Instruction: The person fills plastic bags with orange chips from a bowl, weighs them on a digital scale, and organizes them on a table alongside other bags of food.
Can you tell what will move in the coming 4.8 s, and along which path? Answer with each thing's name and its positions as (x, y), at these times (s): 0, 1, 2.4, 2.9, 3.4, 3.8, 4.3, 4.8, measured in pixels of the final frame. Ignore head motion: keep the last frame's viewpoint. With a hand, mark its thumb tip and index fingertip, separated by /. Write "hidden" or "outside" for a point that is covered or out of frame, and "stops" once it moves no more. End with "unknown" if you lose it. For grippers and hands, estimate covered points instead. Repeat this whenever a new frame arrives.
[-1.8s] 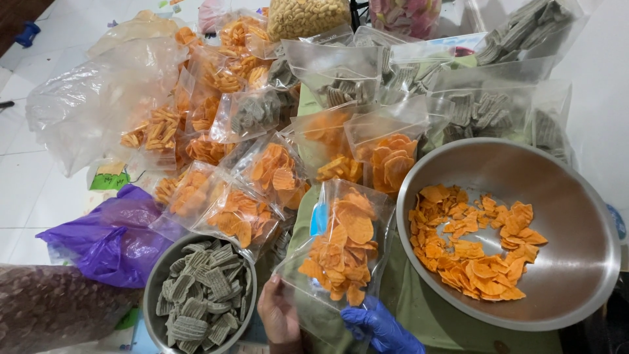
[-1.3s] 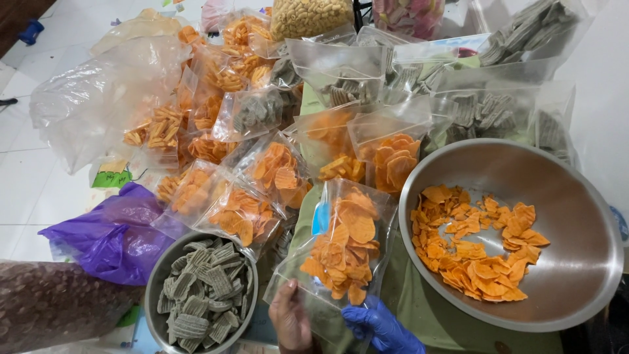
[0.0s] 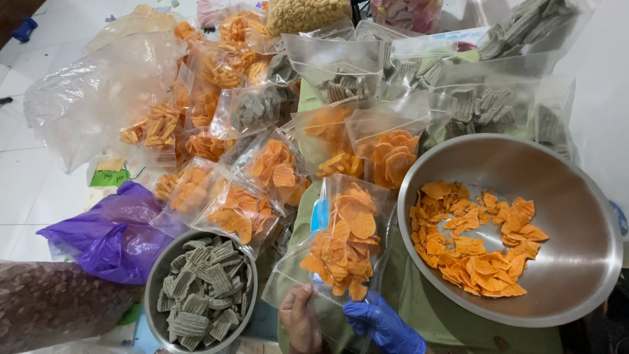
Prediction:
clear zip bag of orange chips: (336, 248) (337, 245) (335, 244) (278, 279) (306, 253) (334, 234) (330, 249) (334, 240)
left hand: (307, 286)/(308, 297) (328, 294)/(328, 298) (319, 292)/(328, 304) (261, 295)/(269, 300) (350, 299)/(345, 303) (359, 302)/(374, 295) (344, 320)/(353, 319) (311, 308)/(281, 280)
right hand: (344, 304)/(355, 310) (344, 302)/(350, 307) (347, 302)/(342, 302) (352, 313)/(349, 298) (350, 315)/(335, 274) (381, 262)/(346, 265) (386, 271)/(363, 272) (375, 286)/(383, 299)

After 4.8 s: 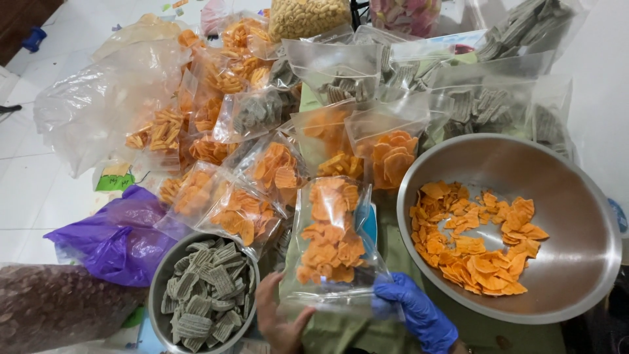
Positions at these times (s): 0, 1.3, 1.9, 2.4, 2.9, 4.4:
clear zip bag of orange chips: (333, 243) (335, 246) (265, 227) (243, 323) (296, 185) (312, 153)
left hand: (310, 311)/(280, 283) (308, 299)/(306, 289) (250, 260)/(247, 261) (223, 240)/(210, 236) (276, 162)/(261, 152) (338, 198)/(282, 156)
right hand: (374, 288)/(383, 302) (387, 280)/(380, 280) (399, 270)/(386, 283) (358, 265)/(354, 259) (350, 214)/(355, 216) (347, 193)/(355, 193)

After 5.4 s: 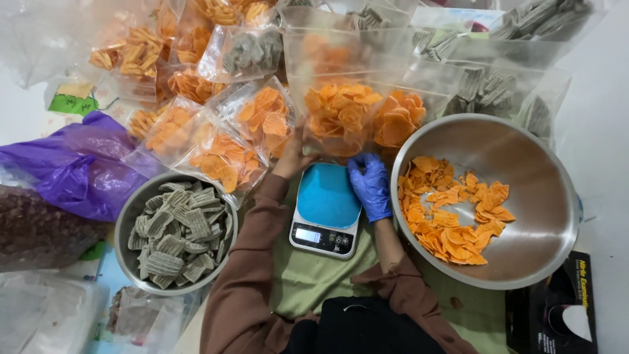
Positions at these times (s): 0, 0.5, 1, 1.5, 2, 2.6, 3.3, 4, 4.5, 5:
empty clear zip bag: hidden hidden hidden (280, 127) (281, 125) (302, 110) (315, 213) (324, 233) (329, 224) (318, 218)
left hand: (329, 153)/(307, 107) (322, 153)/(307, 112) (326, 164)/(316, 139) (316, 127)/(315, 108) (297, 131)/(285, 123) (264, 113)/(270, 114) (314, 231)/(298, 229) (361, 242)/(357, 244) (361, 249)/(351, 242) (363, 241)/(344, 236)
right hand: (350, 160)/(352, 160) (352, 159)/(352, 159) (323, 179)/(326, 172) (337, 141)/(341, 132) (342, 143)/(345, 135) (347, 184)/(346, 173) (334, 218)/(330, 207) (364, 235)/(356, 227) (362, 232)/(352, 228) (364, 246)/(364, 226)

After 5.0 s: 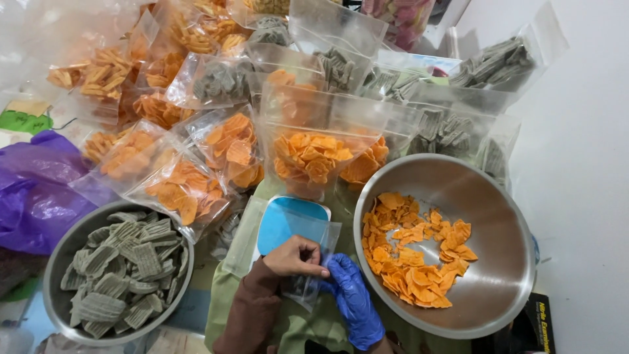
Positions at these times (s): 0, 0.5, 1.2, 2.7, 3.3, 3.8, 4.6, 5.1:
right hand: (331, 278)/(331, 258) (326, 260)/(322, 257) stops

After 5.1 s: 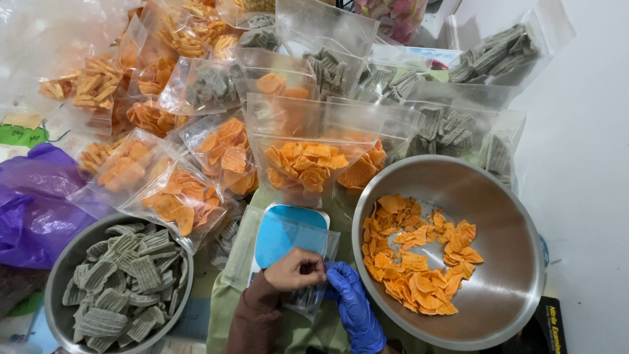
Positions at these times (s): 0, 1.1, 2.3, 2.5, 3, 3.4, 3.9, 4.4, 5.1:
empty clear zip bag: (282, 258) (279, 256) (282, 254) (283, 255) (294, 248) (300, 255) (304, 253) (304, 255) (279, 249)
left hand: (327, 277)/(320, 281) (322, 278)/(312, 284) (317, 282)/(300, 285) (320, 285)/(302, 288) (334, 289)/(318, 293) (354, 322)/(346, 317) (359, 316)/(349, 314) (367, 322)/(350, 319) (336, 294)/(326, 279)
right hand: (327, 270)/(317, 264) (330, 282)/(332, 281) (329, 270)/(314, 264) (332, 278)/(319, 265) (310, 241)/(282, 242) (293, 256)/(275, 227) (280, 234)/(277, 227) (277, 233)/(273, 221) (328, 267)/(313, 247)

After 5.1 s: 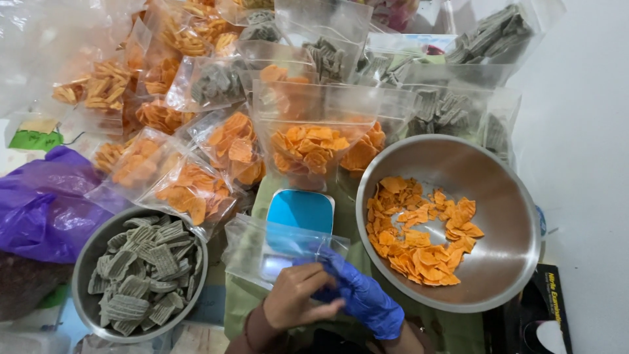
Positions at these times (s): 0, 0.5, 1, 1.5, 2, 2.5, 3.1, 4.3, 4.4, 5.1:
empty clear zip bag: (285, 256) (282, 261) (281, 254) (291, 254) (315, 253) (315, 243) (324, 244) (343, 239) (344, 240) (350, 238)
handful of orange chips: hidden hidden hidden hidden hidden hidden (451, 242) (428, 243) (430, 239) (436, 230)
left hand: (344, 300)/(333, 285) (305, 313)/(330, 242) (307, 285)/(313, 228) (302, 288)/(309, 223) (314, 276)/(338, 230) (309, 272)/(336, 222) (319, 271)/(344, 219) (340, 266)/(356, 212) (340, 265)/(356, 213) (350, 267)/(360, 212)
right hand: (335, 272)/(319, 252) (327, 263)/(310, 248) (314, 283)/(306, 262) (333, 280)/(324, 266) (422, 281)/(416, 266) (455, 279)/(452, 258) (432, 240)/(457, 191) (421, 254)/(421, 225) (423, 249)/(427, 221) (422, 240)/(451, 222)

